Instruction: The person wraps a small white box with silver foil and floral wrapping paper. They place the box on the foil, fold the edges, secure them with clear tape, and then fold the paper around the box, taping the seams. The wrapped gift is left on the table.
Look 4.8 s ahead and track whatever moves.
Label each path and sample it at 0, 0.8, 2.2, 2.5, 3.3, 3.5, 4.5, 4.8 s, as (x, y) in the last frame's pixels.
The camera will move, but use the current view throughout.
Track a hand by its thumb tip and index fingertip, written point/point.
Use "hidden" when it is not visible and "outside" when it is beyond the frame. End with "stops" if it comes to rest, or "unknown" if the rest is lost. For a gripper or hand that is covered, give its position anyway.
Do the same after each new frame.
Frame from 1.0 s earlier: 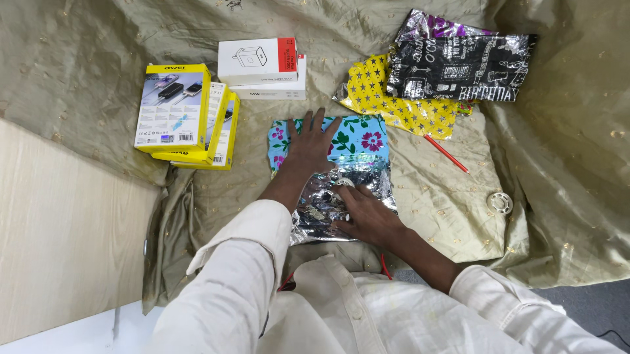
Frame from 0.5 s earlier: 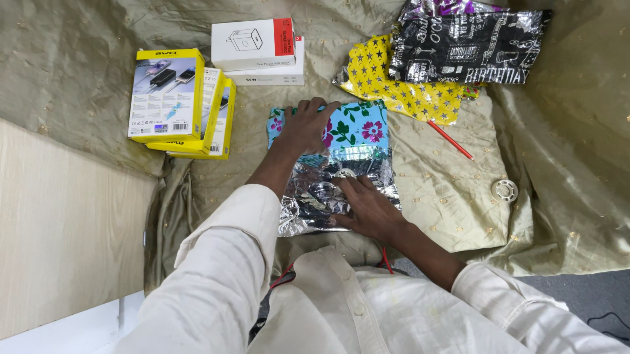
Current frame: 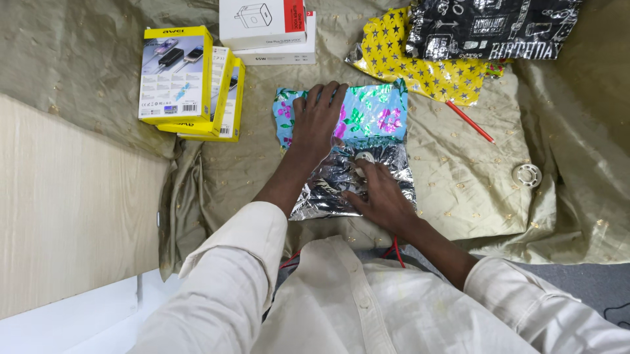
blue floral foil-wrapped package: (342, 130) (348, 128) (353, 129) (352, 129) (350, 147) (349, 148) (353, 139) (367, 127)
small roll of clear tape: (364, 160) (364, 164) (364, 152) (366, 157) (393, 110) (387, 106) (391, 103) (398, 94)
left hand: (338, 146)/(344, 85) (333, 132)/(351, 86) (340, 122)/(355, 94) (344, 135)/(356, 107) (358, 171)/(358, 137) (364, 175)/(355, 135) (331, 163)/(348, 105) (332, 143)/(366, 97)
right hand: (346, 196)/(359, 162) (346, 197)/(357, 167) (351, 189)/(352, 154) (356, 192)/(356, 162) (369, 149)/(383, 111) (363, 157)/(376, 107) (366, 153)/(388, 106) (374, 126)/(393, 90)

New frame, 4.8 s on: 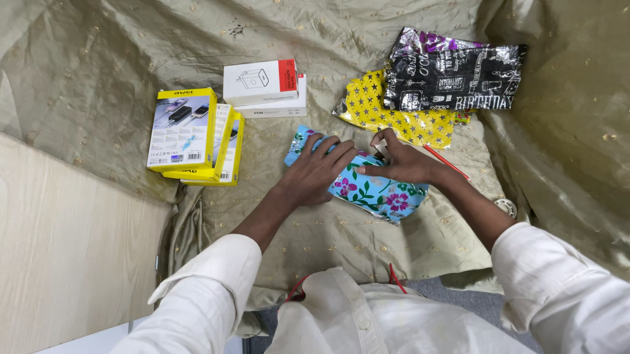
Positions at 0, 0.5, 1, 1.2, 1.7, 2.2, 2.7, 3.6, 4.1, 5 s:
blue floral foil-wrapped package: (356, 177) (362, 140) (350, 141) (345, 151) (350, 162) (352, 159) (348, 165) (346, 179) (348, 170) (340, 166)
small roll of clear tape: (381, 148) (372, 155) (363, 162) (403, 149) (401, 152) (399, 155) (405, 161) (415, 172) (408, 165) (380, 171)
left hand: (326, 192)/(354, 152) (354, 147)/(306, 121) (338, 139)/(316, 137) (327, 136)/(316, 132) (331, 135)/(343, 134) (346, 140)/(340, 131) (344, 186)/(354, 135) (338, 196)/(368, 167) (335, 188)/(367, 160) (334, 184)/(362, 158)
right hand: (362, 176)/(377, 145) (374, 164)/(396, 133) (343, 198)/(352, 165) (366, 157)/(401, 135) (376, 139)/(374, 138) (371, 150)/(389, 148) (374, 156)/(393, 157) (377, 161)/(407, 166) (389, 160)/(409, 155) (375, 153)/(373, 159)

